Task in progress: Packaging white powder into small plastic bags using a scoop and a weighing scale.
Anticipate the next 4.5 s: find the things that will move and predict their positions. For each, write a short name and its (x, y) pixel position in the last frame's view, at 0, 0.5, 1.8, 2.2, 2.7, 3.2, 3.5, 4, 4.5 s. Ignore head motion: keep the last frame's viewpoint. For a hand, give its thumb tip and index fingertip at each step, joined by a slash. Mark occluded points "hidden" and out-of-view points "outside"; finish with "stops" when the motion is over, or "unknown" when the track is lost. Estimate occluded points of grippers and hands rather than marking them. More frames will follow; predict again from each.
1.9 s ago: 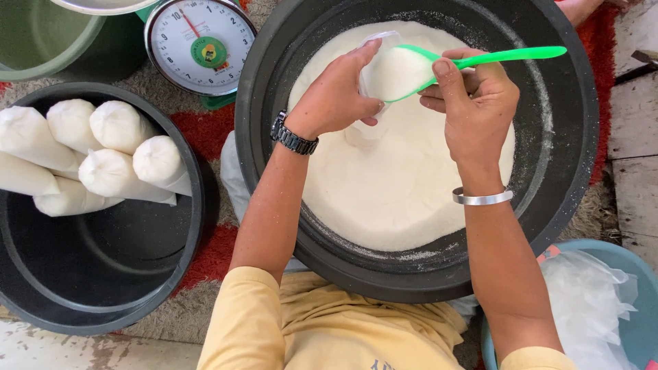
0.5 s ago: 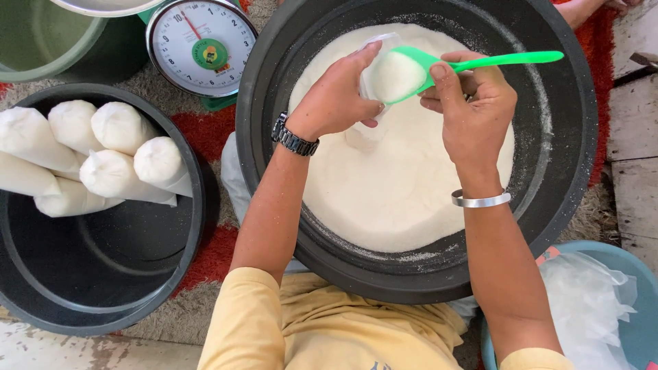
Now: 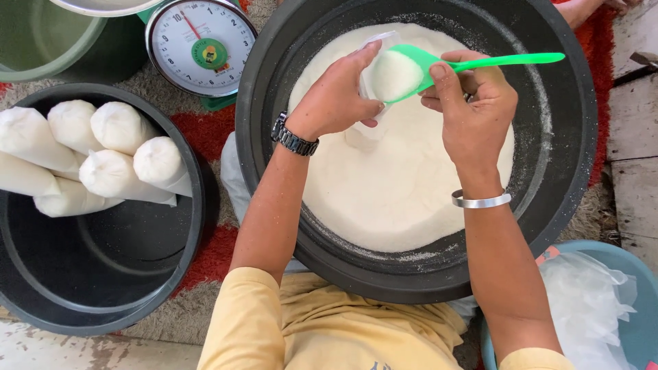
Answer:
green plastic scoop: (428, 69) (426, 69) (424, 68) (421, 69) (418, 69) (479, 52) (444, 100) (414, 135) (400, 144)
right hand: (434, 70)/(443, 57) (433, 70)/(444, 59) (429, 72)/(441, 61) (427, 72)/(440, 60) (421, 78)/(432, 62) (495, 50)/(500, 45) (455, 90)/(455, 87) (414, 128)/(414, 127) (393, 151)/(391, 152)

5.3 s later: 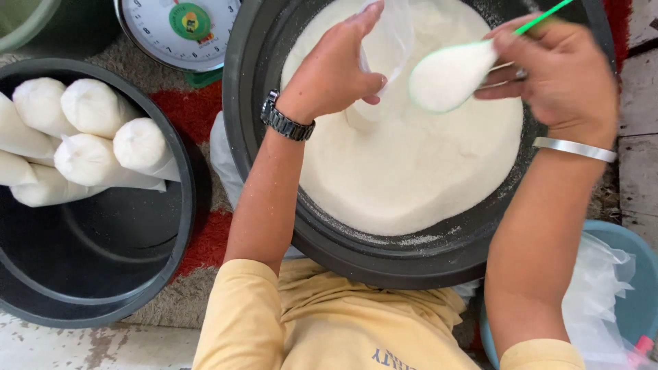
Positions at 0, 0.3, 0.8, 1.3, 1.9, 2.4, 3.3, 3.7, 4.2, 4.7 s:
green plastic scoop: (475, 60) (470, 20) (444, 31) (444, 32) (440, 36) (439, 34) (435, 37) (436, 35) stops
clear plastic bag: (382, 58) (377, 64) (371, 67) stops
right hand: (500, 40)/(493, 35) (508, 0)/outside (467, 18)/(468, 10) (466, 20)/(469, 13) (461, 22)/(463, 14) (459, 23)/(463, 13) (454, 25)/(460, 16) (454, 25)/(460, 15) (451, 26)/(458, 16) (448, 27)/(457, 15)

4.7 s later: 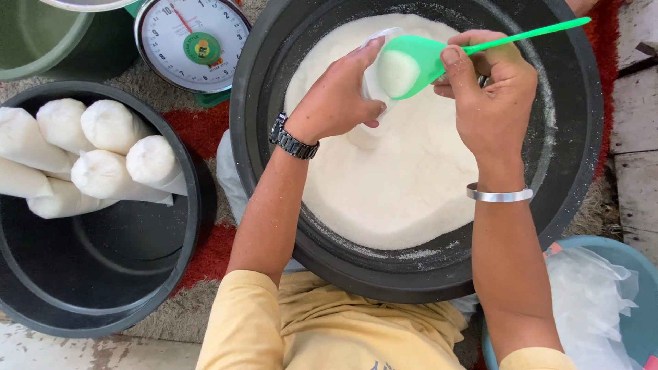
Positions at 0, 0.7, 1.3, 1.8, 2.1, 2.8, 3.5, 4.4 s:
green plastic scoop: (430, 59) (425, 60) (495, 30) (489, 64) (436, 108) (444, 118) (461, 56) (437, 63)
clear plastic bag: (371, 87) (371, 88) (383, 87) (386, 86) (389, 87) (387, 86) (378, 88) (374, 90)
right hand: (444, 54)/(452, 44) (433, 62)/(443, 46) (512, 30)/(520, 17) (497, 67)/(499, 59) (437, 112)/(432, 112) (454, 108)/(451, 107) (490, 50)/(486, 43) (456, 55)/(458, 47)

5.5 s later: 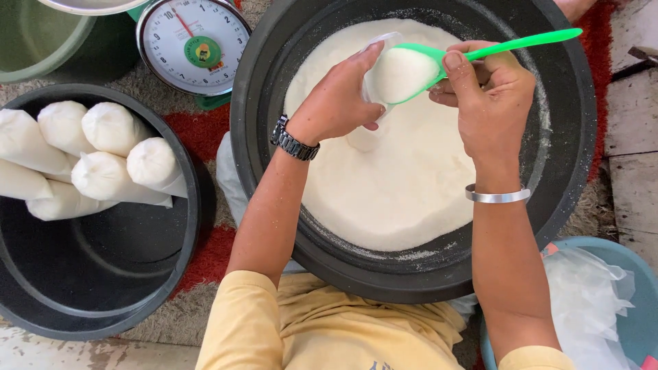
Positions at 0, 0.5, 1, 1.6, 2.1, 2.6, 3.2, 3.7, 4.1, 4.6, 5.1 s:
green plastic scoop: (432, 64) (428, 67) (428, 68) (426, 69) (425, 69) (426, 66) (422, 72) (503, 34) (491, 80) (430, 129) (409, 146)
clear plastic bag: (370, 90) (370, 91) (369, 91) (369, 91) (369, 91) (370, 92) (371, 93) (383, 88) (384, 87) (383, 90) (383, 93)
right hand: (448, 58)/(452, 51) (443, 61)/(447, 52) (440, 63)/(446, 54) (441, 64)/(447, 55) (440, 65)/(447, 53) (437, 65)/(445, 53) (428, 79)/(437, 59) (525, 34)/(528, 23) (500, 77)/(499, 72) (427, 138)/(426, 137) (405, 156)/(403, 155)

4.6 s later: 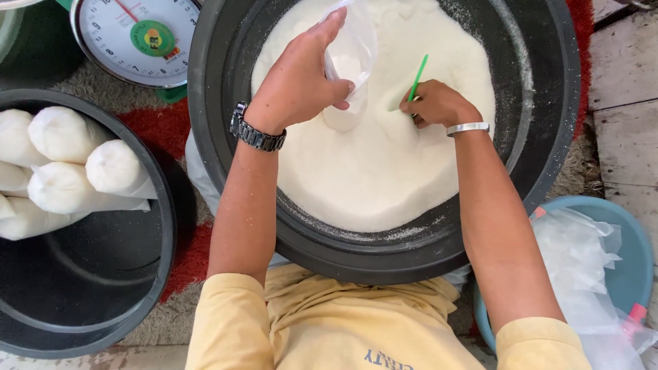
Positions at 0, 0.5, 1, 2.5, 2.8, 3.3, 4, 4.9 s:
green plastic scoop: (409, 101) (387, 121) (396, 119) (398, 30) (401, 30) (400, 34) stops
clear plastic bag: (350, 62) (350, 64) (349, 64) (338, 64) stops
right hand: (407, 110)/(406, 110) (384, 132)/(382, 131) (401, 107)/(397, 106) (418, 19)/(421, 10) (420, 20)/(422, 12) (416, 24)/(421, 15) (414, 23)/(417, 16) (412, 26)/(416, 15)

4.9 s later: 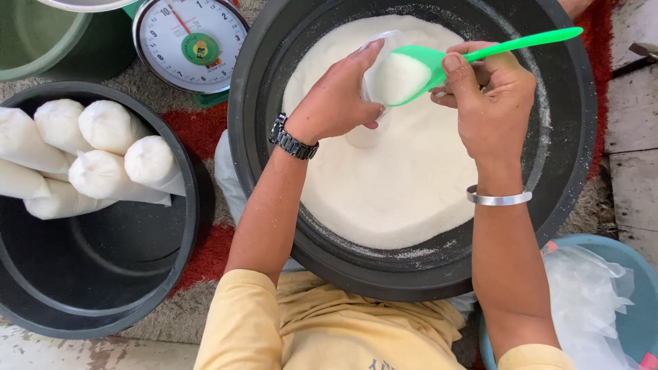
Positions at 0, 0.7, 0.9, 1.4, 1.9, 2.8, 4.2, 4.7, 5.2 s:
green plastic scoop: (431, 66) (431, 63) (429, 66) (427, 66) (424, 67) (416, 69) (449, 95) (413, 126) (414, 132)
clear plastic bag: (369, 88) (370, 88) (369, 88) (369, 89) (368, 89) (368, 88) (383, 83) stops
right hand: (447, 59)/(451, 50) (444, 61)/(451, 49) (442, 63)/(447, 53) (439, 63)/(447, 53) (435, 65)/(443, 54) (424, 74)/(432, 59) (453, 90)/(453, 84) (408, 132)/(405, 133) (423, 117)/(418, 116)

